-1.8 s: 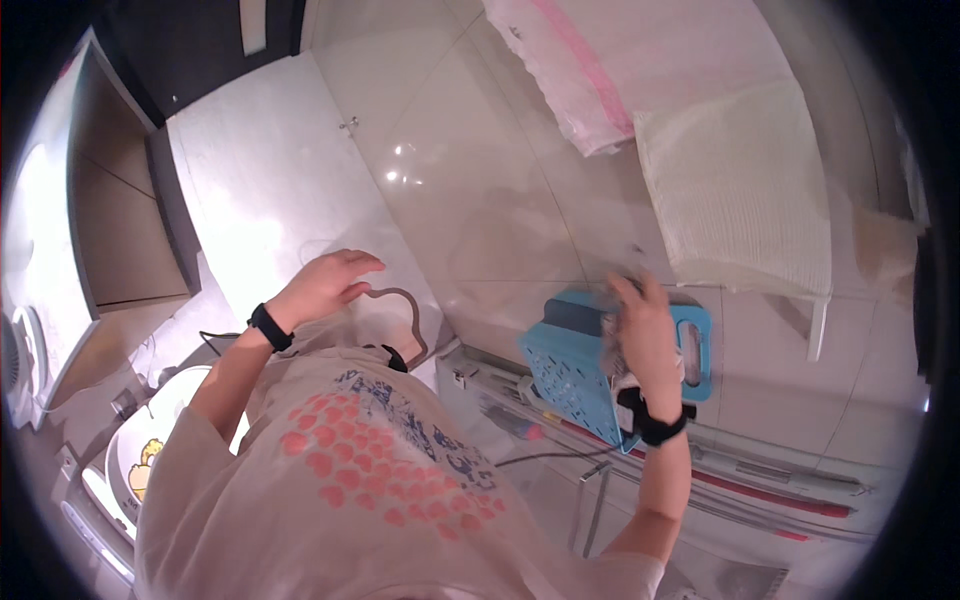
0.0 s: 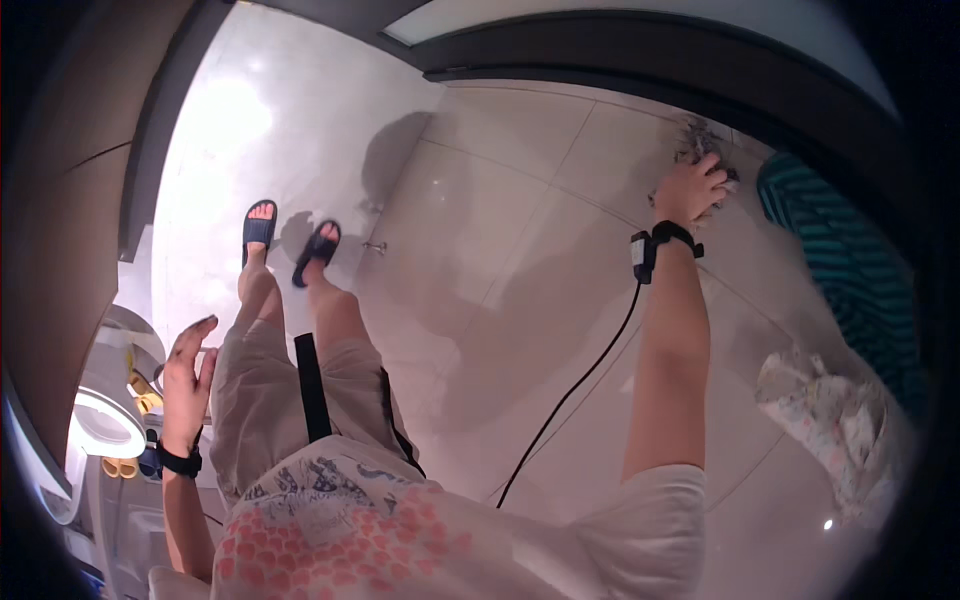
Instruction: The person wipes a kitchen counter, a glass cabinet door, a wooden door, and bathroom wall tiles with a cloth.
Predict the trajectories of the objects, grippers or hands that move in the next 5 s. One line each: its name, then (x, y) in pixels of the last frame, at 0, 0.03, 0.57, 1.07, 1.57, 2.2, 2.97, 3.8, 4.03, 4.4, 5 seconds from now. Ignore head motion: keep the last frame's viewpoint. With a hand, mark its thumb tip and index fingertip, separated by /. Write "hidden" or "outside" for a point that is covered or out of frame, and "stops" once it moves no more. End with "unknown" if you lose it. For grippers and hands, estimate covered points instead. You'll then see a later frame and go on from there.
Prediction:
patterned cleaning cloth: (702, 153) (695, 145) (546, 100) (470, 94) (435, 142) (527, 110) (553, 166) (551, 238) (524, 282) (405, 442) (430, 323)
left hand: (211, 345)/(214, 316) (212, 341)/(215, 314) (242, 380)/(228, 347) (281, 374)/(237, 331) (269, 401)/(222, 345) (276, 398)/(235, 354) (235, 412)/(222, 382) (253, 467)/(240, 445) (243, 478)/(231, 457) (200, 487)/(189, 466) (236, 487)/(229, 470)
right hand: (685, 169)/(693, 164) (677, 162)/(685, 158) (536, 111)/(544, 106) (468, 108)/(472, 104) (430, 152)/(430, 141) (517, 127)/(518, 118) (554, 193)/(555, 177) (552, 263)/(552, 238) (528, 309)/(530, 285) (405, 449)/(407, 435) (429, 334)/(434, 319)

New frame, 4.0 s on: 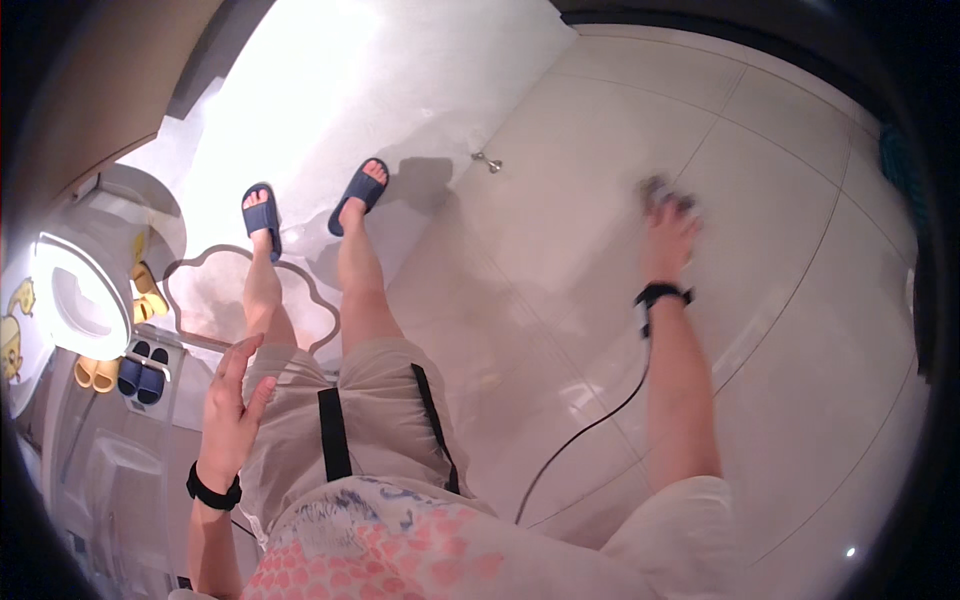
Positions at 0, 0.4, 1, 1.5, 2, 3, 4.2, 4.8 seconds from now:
patterned cleaning cloth: (665, 199) (474, 391) (541, 241) (435, 344) (461, 242) (431, 267) (615, 442) (733, 187)
left hand: (274, 375)/(262, 335) (192, 386)/(185, 347) (248, 404)/(243, 379) (228, 394)/(221, 372) (219, 431)/(202, 377) (233, 417)/(212, 347) (127, 391)/(118, 339) (85, 376)/(39, 240)
right hand: (665, 228)/(669, 204) (473, 400)/(478, 383) (538, 254)/(547, 237) (437, 351)/(441, 335) (461, 252)/(469, 238) (430, 279)/(433, 264) (590, 464)/(603, 450) (739, 218)/(753, 203)

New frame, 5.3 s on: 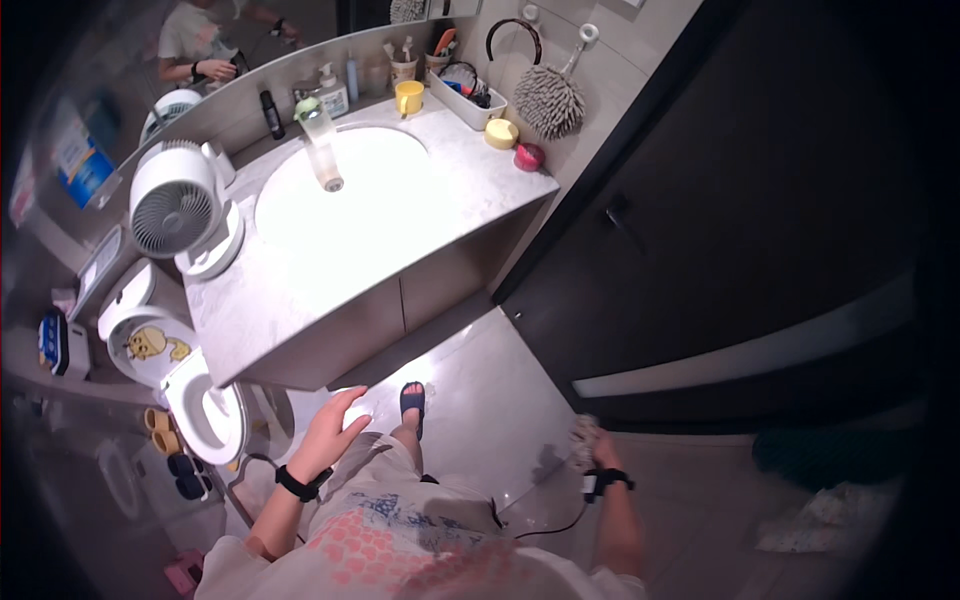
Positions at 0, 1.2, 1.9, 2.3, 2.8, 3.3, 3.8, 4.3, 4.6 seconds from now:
patterned cleaning cloth: (585, 441) (835, 65) (658, 162) hidden outside (630, 107) (695, 25) (617, 141) (617, 193)
dark wooden door with frosted glass strip: (735, 240) (735, 240) (735, 240) (735, 240) (735, 240) (735, 240) (735, 240) (735, 240) (727, 192)
left hand: (363, 416)/(357, 389) (494, 277)/(493, 259) (423, 283)/(422, 265) (415, 278)/(409, 262) (396, 294)/(386, 280) (407, 291)/(398, 272) (504, 255)/(496, 241) (628, 269)/(632, 235) (614, 255)/(616, 247)

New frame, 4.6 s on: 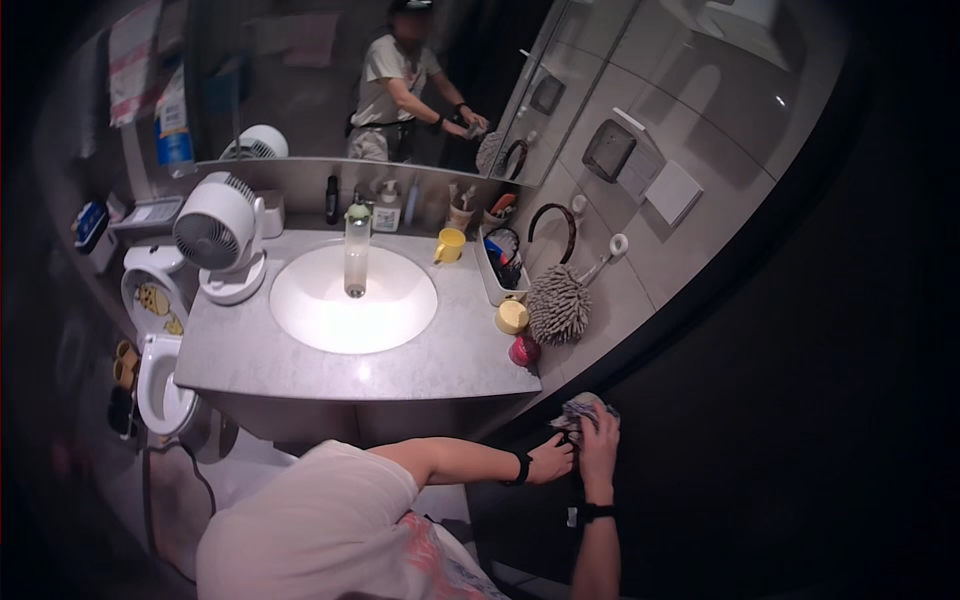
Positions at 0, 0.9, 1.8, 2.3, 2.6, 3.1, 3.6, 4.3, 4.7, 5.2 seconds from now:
patterned cleaning cloth: (582, 412) outside (345, 571) (304, 585) outside outside hidden outside hidden outside
dark wooden door with frosted glass strip: (720, 427) (750, 487) outside hidden hidden hidden hidden hidden hidden hidden
left hand: (561, 468)/(569, 460) (542, 462)/(561, 476) (369, 542)/(376, 556) (321, 591)/outside (340, 588)/outside (453, 574)/(459, 585) (510, 582)/(518, 591) (597, 597)/outside outside outside
right hand: (584, 425)/(586, 415) outside (348, 581)/(360, 578) outside outside outside unknown

